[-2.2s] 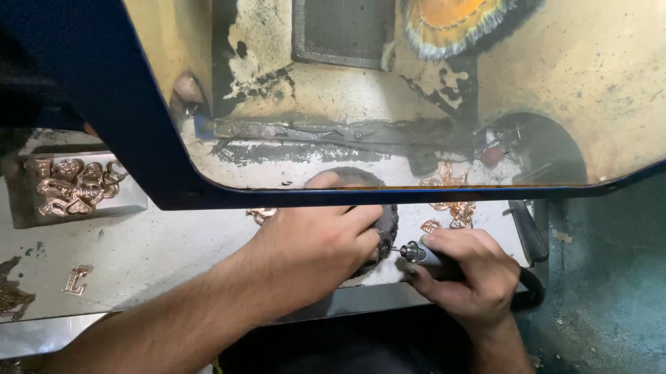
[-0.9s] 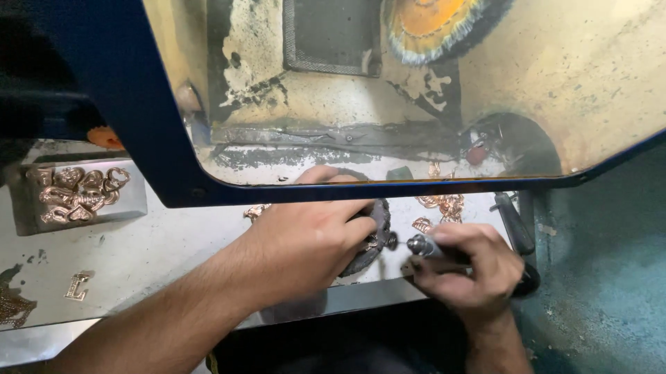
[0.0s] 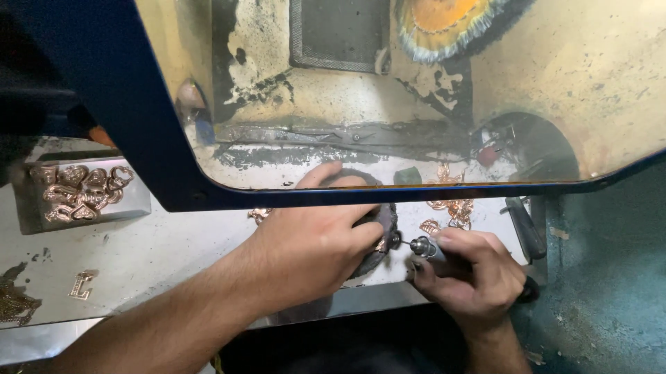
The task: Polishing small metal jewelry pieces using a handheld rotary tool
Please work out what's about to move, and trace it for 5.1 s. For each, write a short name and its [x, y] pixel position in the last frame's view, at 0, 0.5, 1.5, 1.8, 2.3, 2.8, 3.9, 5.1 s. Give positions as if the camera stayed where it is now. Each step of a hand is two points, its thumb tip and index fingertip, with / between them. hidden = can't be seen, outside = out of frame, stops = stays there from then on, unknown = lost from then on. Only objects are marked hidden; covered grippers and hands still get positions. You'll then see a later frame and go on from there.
gray handheld rotary tool: [442, 253] [431, 257] [447, 232] [447, 225] [435, 261] [446, 259] [437, 259] [423, 260]
left hand: [368, 232]/[355, 245] [364, 240]/[365, 246] [377, 247]/[369, 241] [377, 241]/[361, 244] [359, 233]/[349, 246] [355, 232]/[352, 245] [379, 236]/[359, 236] [364, 240]/[366, 240]
right hand: [421, 260]/[443, 239] [409, 258]/[432, 240] [390, 243]/[454, 211] [404, 233]/[459, 203] [410, 266]/[435, 244] [416, 271]/[449, 245] [416, 265]/[439, 243] [401, 263]/[420, 243]

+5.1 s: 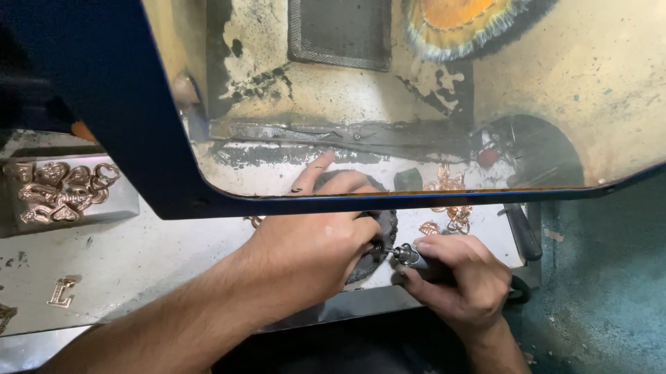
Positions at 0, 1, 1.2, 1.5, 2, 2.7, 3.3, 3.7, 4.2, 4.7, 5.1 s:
gray handheld rotary tool: [426, 264] [463, 265] [487, 260] [486, 261] [483, 258] [492, 255] [502, 265] [480, 259] [442, 227] [446, 226] [458, 244]
rose-gold ribbed pendant: [429, 229] [429, 229] [429, 229] [429, 229] [429, 229] [429, 229] [405, 232] [388, 235] [366, 239] [377, 243] [374, 237]
left hand: [367, 244]/[368, 244] [365, 240]/[380, 235] [353, 217]/[382, 195] [355, 231]/[345, 235] [366, 238]/[363, 237] [243, 220]/[247, 203] [436, 240]/[425, 245] [397, 238]/[394, 237] [413, 191]/[400, 184] [417, 199]/[405, 186] [370, 242]/[384, 227]
right hand: [402, 267]/[423, 246] [444, 274]/[470, 245] [465, 262]/[498, 243] [465, 263]/[495, 242] [463, 259]/[491, 239] [472, 258]/[499, 237] [504, 261]/[506, 244] [464, 268]/[490, 241] [430, 240]/[453, 208] [433, 238]/[455, 207] [438, 250]/[463, 222]

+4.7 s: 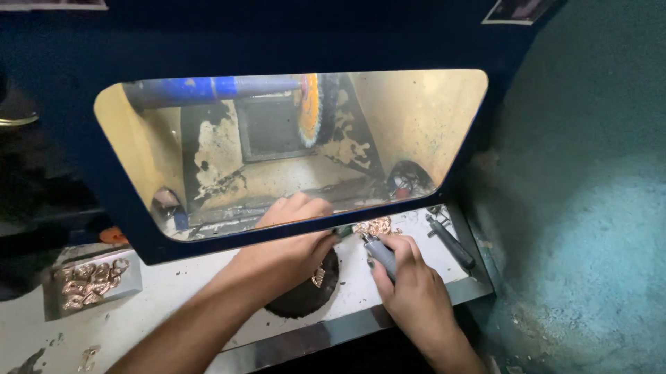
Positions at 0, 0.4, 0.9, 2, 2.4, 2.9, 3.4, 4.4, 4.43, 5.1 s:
gray handheld rotary tool: [382, 255] [388, 265] [385, 270] [366, 288] [366, 287] [364, 287] [371, 287] [373, 286] [372, 286] [366, 288]
left hand: [338, 235]/[328, 229] [314, 277]/[326, 264] [310, 267]/[303, 267] [296, 260]/[307, 271] [303, 261]/[304, 278] [305, 261]/[307, 276] [305, 263]/[305, 272] [311, 264]/[301, 270] stops
right hand: [374, 267]/[384, 238] [376, 274]/[387, 247] [374, 275]/[387, 256] [361, 298]/[367, 274] [361, 297]/[366, 275] [359, 295]/[363, 273] [366, 297]/[373, 272] [366, 295]/[373, 270] [366, 294]/[374, 270] [359, 300]/[368, 275]

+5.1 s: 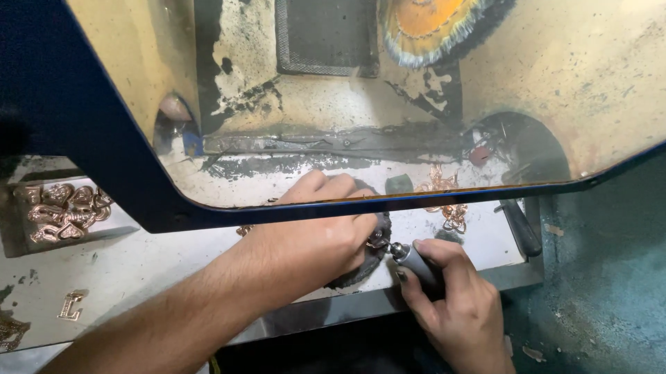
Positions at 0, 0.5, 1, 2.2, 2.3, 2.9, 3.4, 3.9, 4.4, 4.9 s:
gray handheld rotary tool: [417, 264] [412, 263] [412, 263] [460, 246] [455, 254] [440, 263] [426, 260] [426, 261] [425, 262] [445, 262]
left hand: [363, 233]/[356, 236] [367, 228]/[354, 235] [368, 232]/[355, 238] [372, 245]/[362, 237] [374, 228]/[348, 244] [362, 234]/[348, 248] [347, 235]/[348, 253] [353, 239]/[351, 254] [365, 236]/[368, 241] [347, 230]/[350, 245]
right hand: [406, 275]/[423, 249] [404, 272]/[415, 247] [403, 271]/[413, 247] [449, 248]/[465, 227] [438, 261]/[459, 238] [426, 268]/[442, 245] [410, 271]/[423, 241] [409, 273]/[422, 244] [410, 271]/[421, 246] [428, 264]/[440, 243]

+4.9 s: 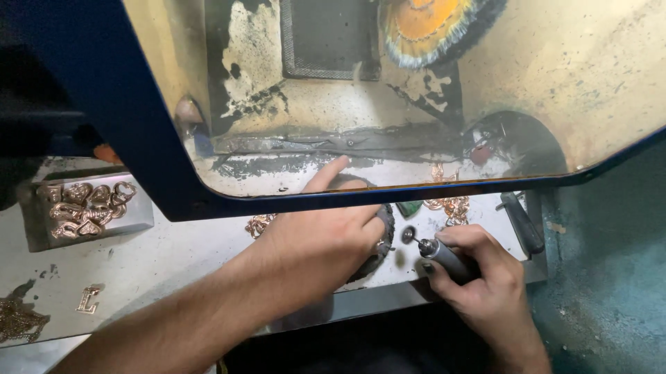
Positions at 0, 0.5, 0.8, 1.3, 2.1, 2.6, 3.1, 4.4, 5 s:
gray handheld rotary tool: [447, 260] [437, 260] [428, 261] [428, 263] [438, 264] [430, 267] [430, 266] [421, 273] [422, 273]
left hand: [351, 228]/[354, 243] [372, 240]/[360, 237] [374, 237]/[364, 233] [374, 240]/[359, 237] [375, 248]/[356, 249] [357, 239]/[357, 251] [358, 244]/[362, 252] [360, 239]/[349, 255] [357, 240]/[353, 252]
right hand: [431, 262]/[442, 242] [419, 268]/[433, 245] [413, 273]/[423, 245] [411, 276]/[423, 247] [422, 273]/[435, 248] [417, 278]/[424, 249] [416, 277]/[424, 251] [406, 283]/[416, 255] [410, 284]/[421, 255]

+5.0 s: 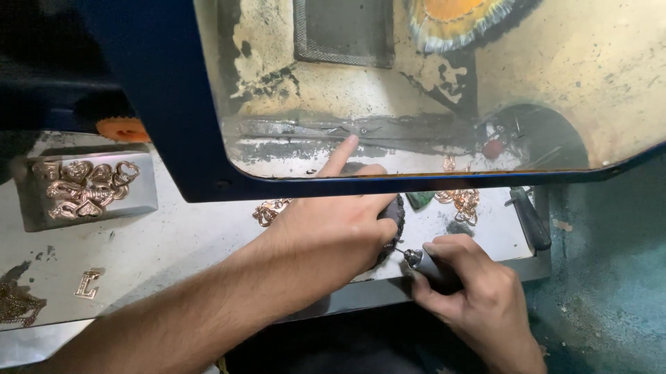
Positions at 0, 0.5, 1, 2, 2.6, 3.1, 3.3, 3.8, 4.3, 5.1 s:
gray handheld rotary tool: [431, 267] [486, 266] [491, 256] [529, 262] [488, 249] [474, 242] [477, 227] [464, 196] [454, 181] [476, 235]
small rose-gold loop pendant: hidden hidden hidden hidden hidden hidden [397, 218] [395, 196] [396, 207] [382, 222]
left hand: [369, 231]/[364, 244] [382, 237]/[364, 247] [316, 261]/[329, 246] [428, 186]/[434, 206] [402, 222]/[385, 228] [413, 185]/[414, 178] [419, 176]/[413, 169] [417, 167]/[400, 146] [422, 168]/[402, 144] [371, 245]/[362, 222]
right hand: [417, 278]/[431, 249] [472, 264]/[484, 242] [489, 251]/[493, 235] [542, 262]/[538, 238] [475, 253]/[495, 234] [463, 244]/[481, 224] [463, 232]/[481, 208] [451, 194]/[470, 177] [441, 185]/[461, 172] [457, 239]/[483, 220]

